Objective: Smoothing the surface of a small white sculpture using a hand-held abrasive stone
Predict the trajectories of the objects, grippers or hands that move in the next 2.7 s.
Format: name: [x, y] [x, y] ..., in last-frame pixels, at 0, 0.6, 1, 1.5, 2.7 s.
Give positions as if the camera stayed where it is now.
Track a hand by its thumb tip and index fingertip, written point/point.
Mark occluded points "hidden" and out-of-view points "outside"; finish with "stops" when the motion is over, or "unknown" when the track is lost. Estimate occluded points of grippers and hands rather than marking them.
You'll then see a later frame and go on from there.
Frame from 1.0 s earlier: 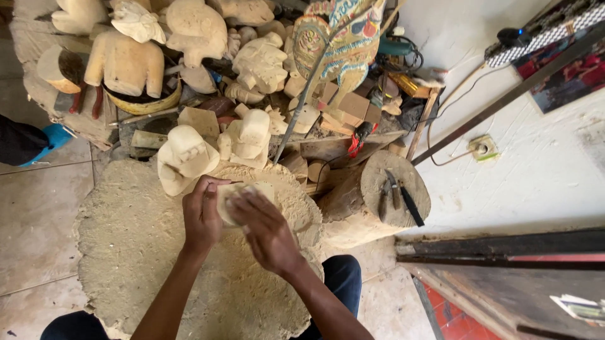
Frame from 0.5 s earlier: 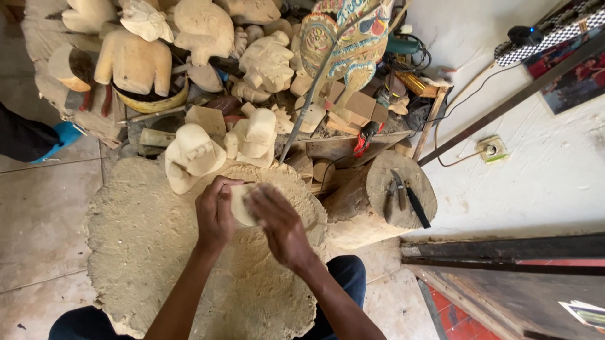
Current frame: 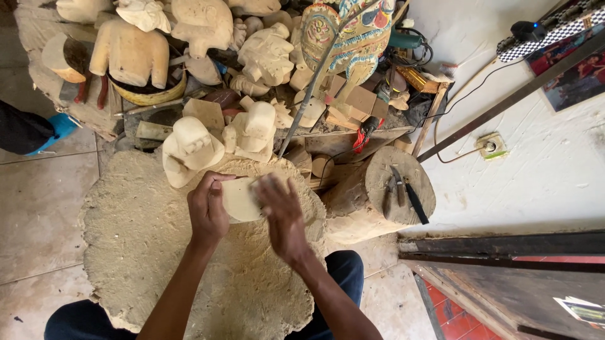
small grey abrasive stone: [259, 193] [259, 190] [255, 192] [249, 201] [255, 201]
left hand: [215, 184]/[234, 178] [219, 183]/[237, 177] [220, 182]/[238, 178] [216, 183]/[236, 179] [231, 176]/[246, 174]
right hand: [261, 208]/[248, 188] [256, 208]/[243, 188] [262, 204]/[249, 186] [252, 218]/[240, 198] [260, 221]/[246, 205]

